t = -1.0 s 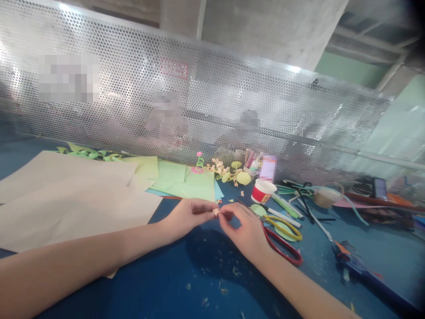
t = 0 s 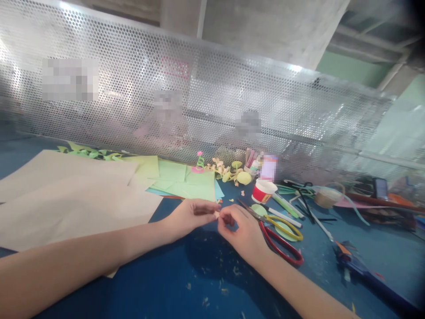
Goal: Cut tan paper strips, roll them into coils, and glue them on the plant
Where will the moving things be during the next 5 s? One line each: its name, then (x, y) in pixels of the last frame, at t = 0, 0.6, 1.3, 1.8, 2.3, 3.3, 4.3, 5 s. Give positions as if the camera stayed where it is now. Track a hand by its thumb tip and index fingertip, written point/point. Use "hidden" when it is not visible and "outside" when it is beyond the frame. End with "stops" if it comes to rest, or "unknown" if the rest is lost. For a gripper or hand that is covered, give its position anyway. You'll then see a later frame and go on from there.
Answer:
right hand: (225, 219)/(222, 223) (223, 216)/(220, 214) (223, 215)/(221, 213) (226, 219)/(223, 222) (225, 217)/(222, 219) (224, 215)/(222, 216) (225, 216)/(222, 216) (224, 214)/(219, 212)

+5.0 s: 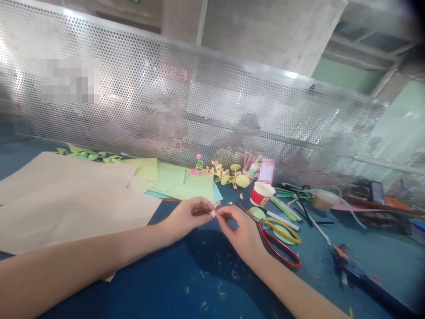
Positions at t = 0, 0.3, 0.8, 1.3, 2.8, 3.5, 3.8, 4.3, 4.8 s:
small tan paper flower: (213, 214) (215, 214) (215, 218) (214, 216) (214, 214) (215, 216) (215, 215) (214, 215) (241, 198)
right hand: (222, 217)/(217, 215) (222, 217)/(219, 217) (223, 221)/(221, 222) (223, 218)/(220, 221) (222, 219)/(219, 219) (223, 219)/(221, 221) (223, 219)/(220, 220) (222, 217)/(220, 219) (245, 199)/(246, 203)

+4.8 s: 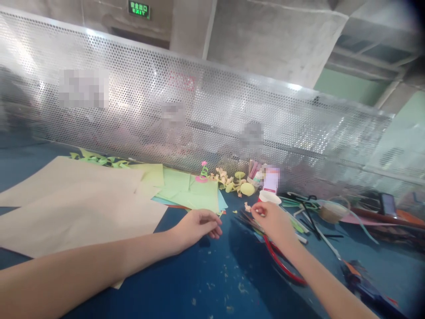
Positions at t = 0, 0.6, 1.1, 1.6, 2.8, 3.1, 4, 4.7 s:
small tan paper flower: (248, 208) (253, 216) (250, 214) (250, 214) (250, 214) (250, 214) (233, 200) (236, 201)
large tan paper sheet: (93, 226) (93, 226) (93, 226) (93, 226) (84, 222) (61, 201) (58, 191) (58, 191)
left hand: (220, 224)/(221, 227) (220, 226)/(223, 229) (220, 226)/(222, 229) (219, 213)/(217, 229) (146, 196)/(153, 196) (150, 184)/(148, 187) (225, 197)/(226, 194) (238, 204)/(234, 198)
right hand: (252, 209)/(253, 213) (254, 214)/(257, 221) (261, 211)/(257, 213) (238, 219)/(233, 219) (228, 232)/(220, 234) (229, 228)/(220, 229) (240, 202)/(237, 195) (247, 207)/(238, 202)

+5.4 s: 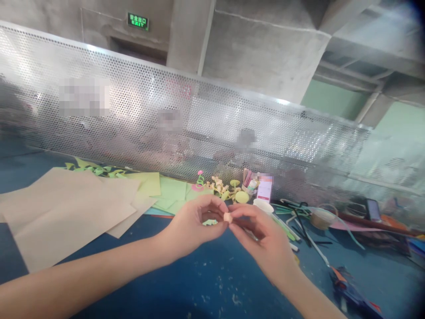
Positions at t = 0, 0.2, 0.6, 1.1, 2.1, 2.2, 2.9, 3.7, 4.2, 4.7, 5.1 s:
small tan paper flower: (228, 217) (231, 214) (231, 213) (231, 215) (232, 212) (236, 212) (238, 216) (240, 220) stops
large light green paper sheet: (183, 198) (183, 198) (183, 198) (183, 198) (183, 198) (183, 198) (183, 198) (183, 198) (181, 207) (185, 205) (188, 204)
left hand: (230, 225)/(230, 216) (228, 225)/(232, 213) (227, 216)/(228, 211) (231, 223)/(230, 214) (219, 217)/(218, 208) (215, 212)/(215, 204) (161, 208)/(163, 203) (173, 217)/(177, 213) (171, 205)/(172, 209) (172, 205)/(181, 206) (173, 211)/(182, 210)
right hand: (236, 226)/(233, 217) (237, 218)/(235, 212) (239, 214)/(232, 210) (235, 217)/(230, 212) (235, 217)/(234, 212) (238, 216)/(237, 212) (239, 220)/(237, 221) (220, 239)/(215, 238) (218, 239)/(213, 240) (204, 225)/(201, 216) (210, 221)/(201, 222)

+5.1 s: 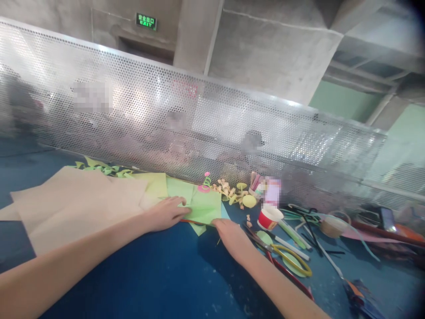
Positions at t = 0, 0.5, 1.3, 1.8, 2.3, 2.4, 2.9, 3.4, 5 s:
large light green paper sheet: (201, 210) (201, 230) (199, 269) (201, 272) (202, 288) (202, 288) (202, 288) (202, 288) (198, 269)
left hand: (182, 215)/(191, 214) (186, 217)/(191, 215) (205, 253)/(206, 251) (205, 247)/(203, 254) (219, 259)/(223, 260) (220, 260)/(223, 257) (224, 269)/(225, 260) (225, 268)/(225, 261) outside
right hand: (221, 227)/(211, 228) (222, 258)/(211, 256) outside outside (227, 268)/(224, 265) (225, 271)/(223, 263) (224, 276)/(222, 274) (227, 270)/(221, 273) (247, 230)/(242, 221)

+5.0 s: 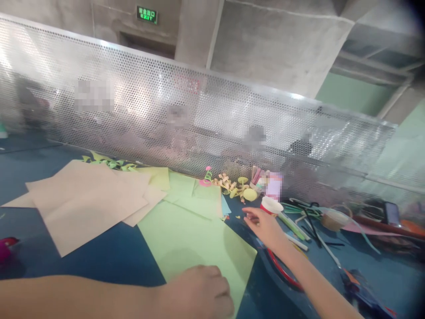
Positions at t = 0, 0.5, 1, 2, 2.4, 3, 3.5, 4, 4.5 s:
large light green paper sheet: (197, 249) (195, 264) (205, 224) (201, 229) (201, 222) (202, 218) (200, 215) (195, 218) (197, 223)
right hand: (245, 218)/(241, 210) (225, 243)/(222, 229) (236, 218)/(237, 215) (231, 231)/(229, 221) (227, 246)/(228, 243) (225, 262)/(223, 262) (226, 257)/(224, 260) (235, 258)/(229, 252) (248, 268)/(238, 263)

